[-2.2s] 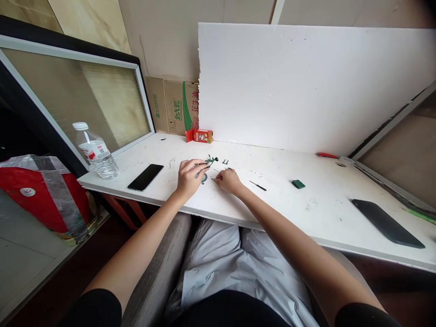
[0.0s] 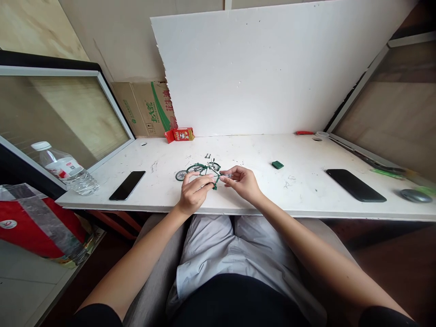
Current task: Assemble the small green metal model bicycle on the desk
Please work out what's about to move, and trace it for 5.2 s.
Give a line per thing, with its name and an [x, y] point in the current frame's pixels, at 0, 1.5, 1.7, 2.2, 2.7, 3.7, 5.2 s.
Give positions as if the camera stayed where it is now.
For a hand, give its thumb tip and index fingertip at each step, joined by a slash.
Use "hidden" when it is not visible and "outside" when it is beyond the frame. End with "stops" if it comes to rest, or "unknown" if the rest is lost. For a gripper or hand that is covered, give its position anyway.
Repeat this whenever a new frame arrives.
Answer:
left hand: [207, 185]/[215, 188] [216, 186]/[213, 178] [216, 186]/[214, 182] [215, 187]/[211, 182] [213, 188]/[211, 186] [213, 188]/[209, 190] [215, 188]/[209, 190]
right hand: [221, 178]/[225, 176] [218, 184]/[223, 184] [218, 186]/[222, 186] [217, 186]/[219, 188] [217, 186]/[220, 189] [222, 187]/[221, 191] [225, 184]/[220, 187]

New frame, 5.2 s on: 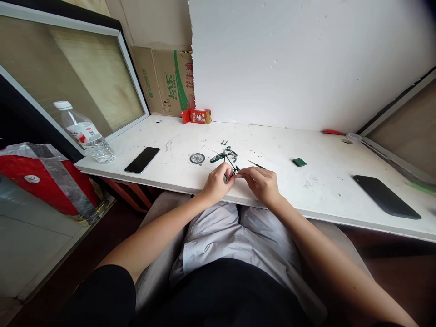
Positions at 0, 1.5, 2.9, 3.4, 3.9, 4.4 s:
small green model bicycle frame: [228, 163] [230, 161] [230, 162] [230, 160] [217, 154] [220, 155]
curved green model mudguard: hidden hidden hidden hidden [231, 151] [242, 145]
left hand: [233, 176]/[227, 176] [235, 175]/[226, 174] [237, 175]/[229, 176] [235, 168]/[232, 157] [220, 152]/[218, 144] [222, 152]/[217, 148]
right hand: [245, 173]/[239, 176] [243, 174]/[243, 175] [247, 171]/[244, 177] [242, 167]/[250, 160] [237, 157]/[237, 151] [238, 144]/[237, 149]

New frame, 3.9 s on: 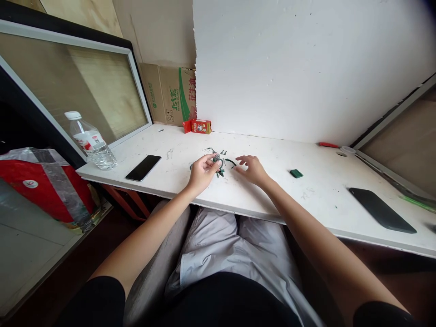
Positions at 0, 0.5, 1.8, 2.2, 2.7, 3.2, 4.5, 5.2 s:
small green model bicycle frame: [217, 164] [220, 165] [231, 164] [234, 166] [231, 165] [235, 171] [238, 177] [238, 178]
curved green model mudguard: [230, 162] [241, 156] [260, 164] [261, 166] [259, 163] [256, 171] [255, 178] [254, 177]
left hand: [220, 162]/[218, 155] [221, 163]/[217, 158] [227, 163]/[226, 161] [230, 166]/[229, 164] [228, 163]/[226, 160] [232, 168]/[232, 166] [238, 174]/[239, 173] [238, 174]/[238, 171]
right hand: [236, 167]/[236, 161] [237, 155]/[236, 159] [266, 162]/[266, 168] [269, 161]/[265, 168] [263, 166]/[260, 151] [264, 167]/[260, 172] [254, 175]/[248, 179] [255, 173]/[251, 176]

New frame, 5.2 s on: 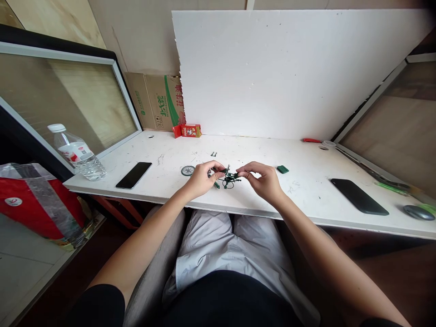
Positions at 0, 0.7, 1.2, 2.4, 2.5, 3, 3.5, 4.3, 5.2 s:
small green model bicycle frame: [225, 177] [225, 179] [226, 179] [226, 177] [226, 177] [227, 175] [234, 172] [236, 177] [235, 167]
curved green model mudguard: [238, 175] [237, 178] [237, 178] hidden hidden [243, 180] [239, 185] hidden [222, 178]
left hand: [224, 173]/[225, 171] [224, 176]/[226, 174] [225, 177]/[226, 174] [225, 174]/[224, 173] [226, 176]/[227, 177] [234, 182]/[232, 185] [230, 180]/[232, 180] [230, 183]/[234, 179] [228, 175]/[228, 172]
right hand: [239, 171]/[237, 174] [237, 175]/[236, 181] [240, 174]/[235, 177] [235, 175]/[233, 174] [236, 175]/[234, 174] [237, 177]/[235, 175] [240, 180]/[234, 179] [238, 180]/[231, 179] [231, 177]/[231, 173]

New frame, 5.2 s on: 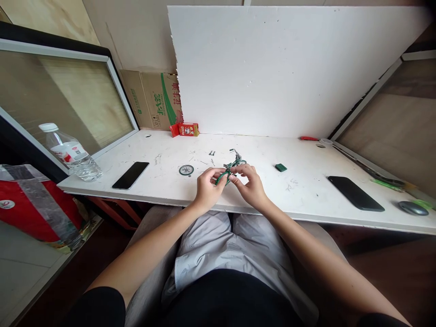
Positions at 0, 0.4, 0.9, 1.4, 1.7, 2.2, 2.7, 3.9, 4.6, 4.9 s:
small green model bicycle frame: [234, 165] [233, 163] [235, 164] [236, 165] [230, 168] [223, 172] [226, 173] [220, 177] stops
curved green model mudguard: [221, 177] [221, 180] [222, 181] [230, 180] [231, 184] [229, 189] [234, 186] [236, 181] stops
left hand: [226, 174]/[226, 171] [227, 177]/[226, 171] [228, 178]/[230, 172] [226, 186]/[231, 170] [230, 181]/[227, 166] [225, 173]/[227, 169] [230, 183]/[229, 170] [226, 184]/[224, 172] [225, 183]/[223, 171] [225, 187]/[224, 173]
right hand: [229, 176]/[230, 172] [227, 177]/[229, 175] [231, 177]/[231, 177] [234, 175]/[235, 176] [232, 177]/[232, 177] [229, 182]/[229, 182] [233, 183]/[230, 180] [225, 181]/[224, 183] [226, 181]/[225, 180] [225, 181]/[224, 180]

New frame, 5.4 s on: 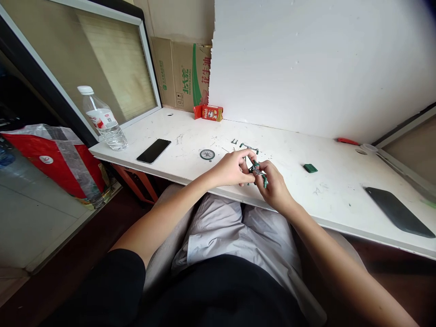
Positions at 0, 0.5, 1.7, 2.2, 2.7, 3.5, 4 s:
small green model bicycle frame: [252, 164] [252, 164] [252, 163] [251, 169] [253, 174] [254, 169] [258, 161]
curved green model mudguard: [264, 179] [265, 176] [276, 167] [271, 160] [270, 168] [269, 178] [274, 167]
left hand: [253, 181]/[256, 165] [251, 178]/[254, 166] [258, 179]/[260, 165] [257, 168]/[254, 166] [258, 172]/[255, 172] [260, 163]/[254, 166] [261, 159]/[257, 155]
right hand: [255, 174]/[254, 174] [255, 173]/[253, 173] [260, 170]/[255, 173] [260, 168]/[258, 167] [263, 169]/[266, 169] [266, 175]/[263, 174] [261, 170]/[263, 162]

